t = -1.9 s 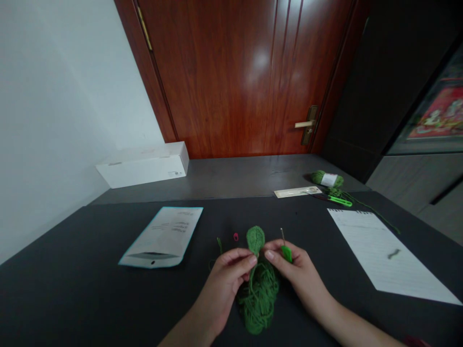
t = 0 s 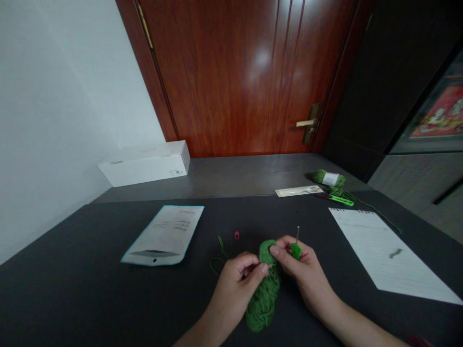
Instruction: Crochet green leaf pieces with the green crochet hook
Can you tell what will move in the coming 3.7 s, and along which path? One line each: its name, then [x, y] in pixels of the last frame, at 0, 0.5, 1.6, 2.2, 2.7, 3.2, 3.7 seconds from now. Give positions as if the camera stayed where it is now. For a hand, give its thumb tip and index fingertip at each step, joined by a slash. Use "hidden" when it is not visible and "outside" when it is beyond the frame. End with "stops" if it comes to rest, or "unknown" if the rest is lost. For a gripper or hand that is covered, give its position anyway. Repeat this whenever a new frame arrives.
green crocheted leaf: [268, 253] [268, 251] hidden [251, 242] [250, 238] stops
green crochet hook: [296, 252] [289, 244] [308, 230] [285, 238] [261, 247] [263, 251] [265, 255]
loose green yarn skein: [263, 303] [263, 303] hidden [233, 228] stops
right hand: [271, 248]/[278, 256] [272, 239]/[272, 248] [310, 216]/[290, 224] [279, 244]/[274, 258] [263, 263]/[260, 251] unknown

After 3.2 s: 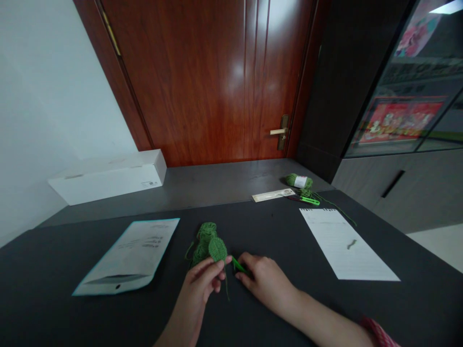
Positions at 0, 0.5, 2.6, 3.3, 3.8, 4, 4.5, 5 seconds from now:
green crocheted leaf: [218, 250] [215, 250] hidden [213, 267] [209, 261] [206, 258] [203, 249] [188, 244]
green crochet hook: [239, 260] [240, 264] [239, 271] stops
loose green yarn skein: [205, 240] [205, 240] [218, 239] [210, 240] stops
left hand: [228, 262]/[228, 268] [224, 263]/[225, 270] [214, 262]/[225, 242] [223, 263]/[229, 256] [223, 270]/[228, 266] [221, 267]/[227, 265] [213, 260]/[220, 259] [202, 255]/[210, 254]

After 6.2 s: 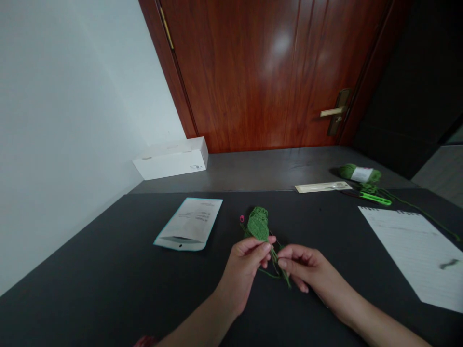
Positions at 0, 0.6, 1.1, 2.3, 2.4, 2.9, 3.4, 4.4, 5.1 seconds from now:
green crocheted leaf: [258, 228] [244, 223] [241, 220] [247, 219] [250, 219] [274, 233] [288, 243] [296, 240] [292, 241]
left hand: [274, 245]/[277, 246] [263, 235]/[262, 231] [260, 232]/[256, 231] [264, 235]/[261, 235] [265, 236]/[264, 237] [283, 252]/[285, 258] [290, 259]/[289, 268] [287, 259]/[288, 258] [291, 265]/[291, 275]
right hand: [277, 259]/[276, 265] [282, 251]/[286, 257] [284, 247]/[289, 256] [281, 250]/[287, 259] [281, 250]/[286, 260] [292, 237]/[283, 235] [290, 246]/[293, 256] [294, 240]/[295, 249] [293, 240]/[296, 253]

